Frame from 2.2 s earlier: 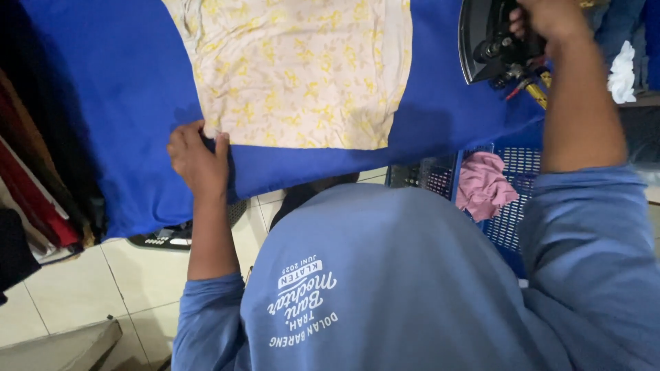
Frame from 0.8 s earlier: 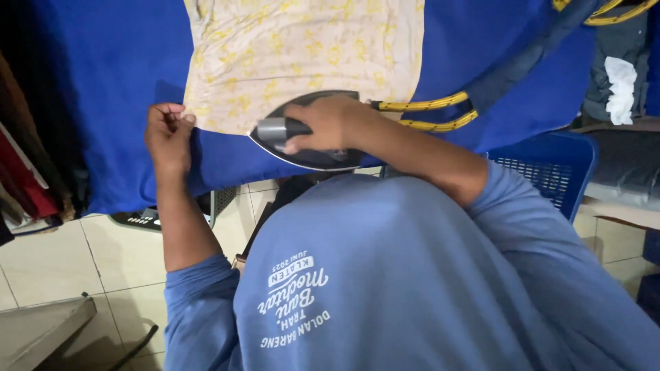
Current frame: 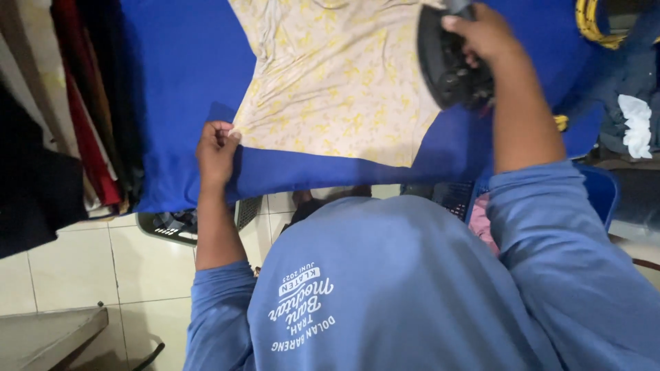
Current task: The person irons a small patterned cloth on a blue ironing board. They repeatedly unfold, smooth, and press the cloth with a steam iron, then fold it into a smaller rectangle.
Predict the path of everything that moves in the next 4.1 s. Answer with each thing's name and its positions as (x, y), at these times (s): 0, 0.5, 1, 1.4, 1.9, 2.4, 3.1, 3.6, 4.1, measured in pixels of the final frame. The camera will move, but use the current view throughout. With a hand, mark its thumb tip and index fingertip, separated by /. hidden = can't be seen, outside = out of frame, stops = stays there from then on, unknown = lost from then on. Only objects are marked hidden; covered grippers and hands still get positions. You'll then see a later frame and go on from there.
cream shorts with yellow pattern: (335, 72) (329, 60) (322, 109) (318, 110) (337, 128) (330, 134) (334, 121) (323, 117) (344, 118)
black steam iron: (454, 57) (388, 109) (511, 65) (517, 65) stops
left hand: (236, 134)/(229, 127) (255, 168)/(252, 156) (238, 218)/(236, 211) (252, 129)/(234, 116) (263, 143)/(251, 130) (216, 150)/(211, 144) (234, 99)/(230, 99) (226, 99)/(209, 74) (351, 31)/(356, 4)
right hand: (446, 20)/(454, 18) (379, 92)/(387, 77) (523, 24)/outside (392, 71)/(385, 57) (408, 103)/(409, 97) (376, 62)/(384, 51) (400, 19)/(415, 7) (405, 54)/(407, 47) (402, 151)/(411, 139)

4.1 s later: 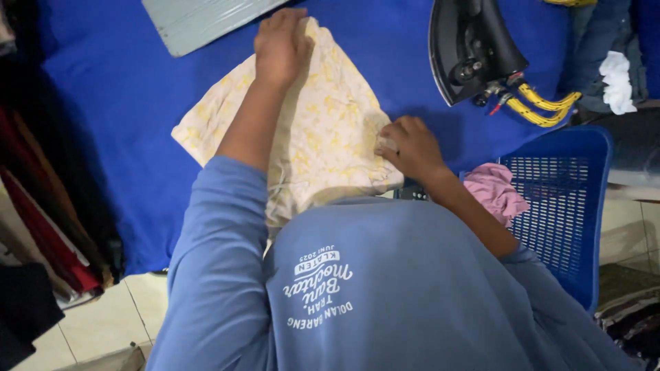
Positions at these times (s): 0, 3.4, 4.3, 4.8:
cream shorts with yellow pattern: (315, 129) (326, 115) (308, 120) (308, 120)
black steam iron: (474, 46) (474, 46) (452, 43) (398, 118)
grey rectangular folding board: (206, 15) (206, 15) (149, 37) (171, 21)
right hand: (378, 150)/(385, 136) (402, 127)/(404, 108) (444, 15)/outside (396, 119)/(399, 99)

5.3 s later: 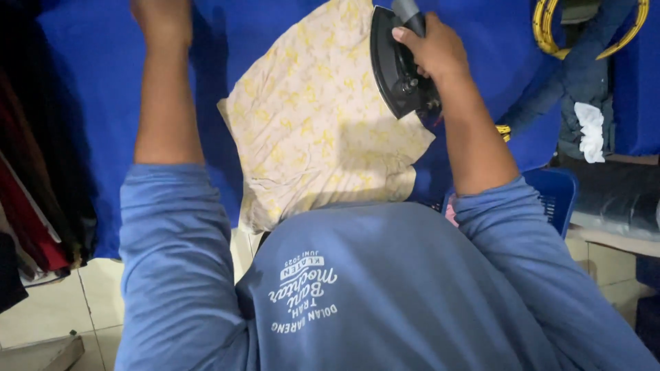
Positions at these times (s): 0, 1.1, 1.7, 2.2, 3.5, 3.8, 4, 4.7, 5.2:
black steam iron: (404, 62) (416, 139) (382, 111) (345, 0) hidden hidden (334, 106) (467, 94) (469, 99)
grey rectangular folding board: hidden (266, 112) outside outside stops
left hand: outside (206, 139)/(207, 118) outside (251, 85)/(227, 89) (247, 151)/(235, 132) (243, 146)/(235, 131) (241, 146)/(238, 132) (237, 217)/(247, 220) (265, 221)/(259, 214)
right hand: (396, 36)/(417, 39) (394, 150)/(400, 126) (374, 112)/(383, 98) outside unknown

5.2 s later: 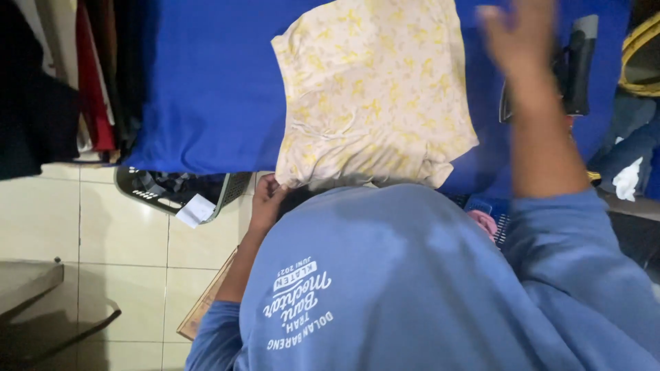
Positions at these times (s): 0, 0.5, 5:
cream shorts with yellow pattern: (371, 98) (356, 106) (384, 58)
left hand: (286, 186)/(280, 179) (262, 184)/(259, 169) outside
right hand: (483, 16)/outside (291, 57)/(282, 31) (619, 1)/outside

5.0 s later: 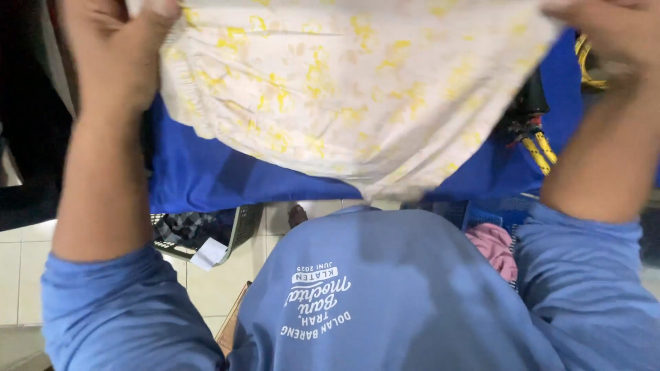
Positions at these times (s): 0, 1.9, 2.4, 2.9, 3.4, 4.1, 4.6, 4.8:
cream shorts with yellow pattern: (351, 82) (322, 90) stops
black steam iron: (526, 103) (526, 103) (526, 103) (516, 102) (386, 113) (320, 128) (267, 98) (244, 96)
left hand: (190, 2)/outside (282, 66)/(264, 38) (282, 70)/(262, 37) (366, 203)/(381, 175) (360, 201)/(375, 194) (254, 156)/(248, 145) (215, 156)/(213, 145) (212, 155)/(213, 146)

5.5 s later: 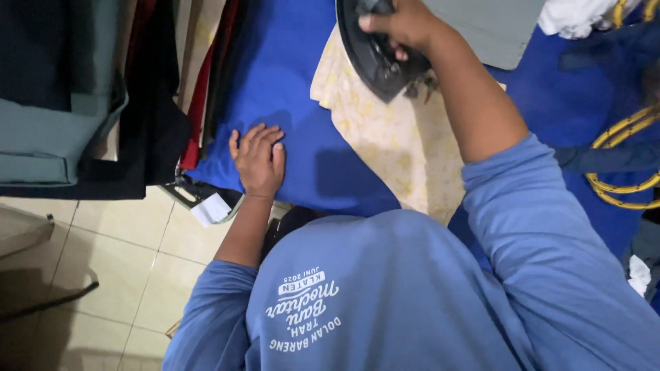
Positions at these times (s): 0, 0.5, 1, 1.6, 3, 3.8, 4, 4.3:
black steam iron: (379, 46) (510, 108) (454, 120) (390, 131) (553, 224) (636, 253) stops
left hand: (278, 144)/(283, 137) (276, 144)/(282, 140) (274, 140)/(279, 135) (266, 136)/(271, 133) (279, 145)/(284, 138) (406, 230)/(414, 236) (409, 232)/(418, 238) (410, 235)/(407, 239)
right hand: (362, 28)/(377, 28) (504, 83)/(519, 85) (444, 113)/(450, 90) (371, 122)/(381, 107) (543, 204)/(556, 190) (503, 92)/(508, 85) (496, 93)/(512, 73) (451, 140)/(471, 103)

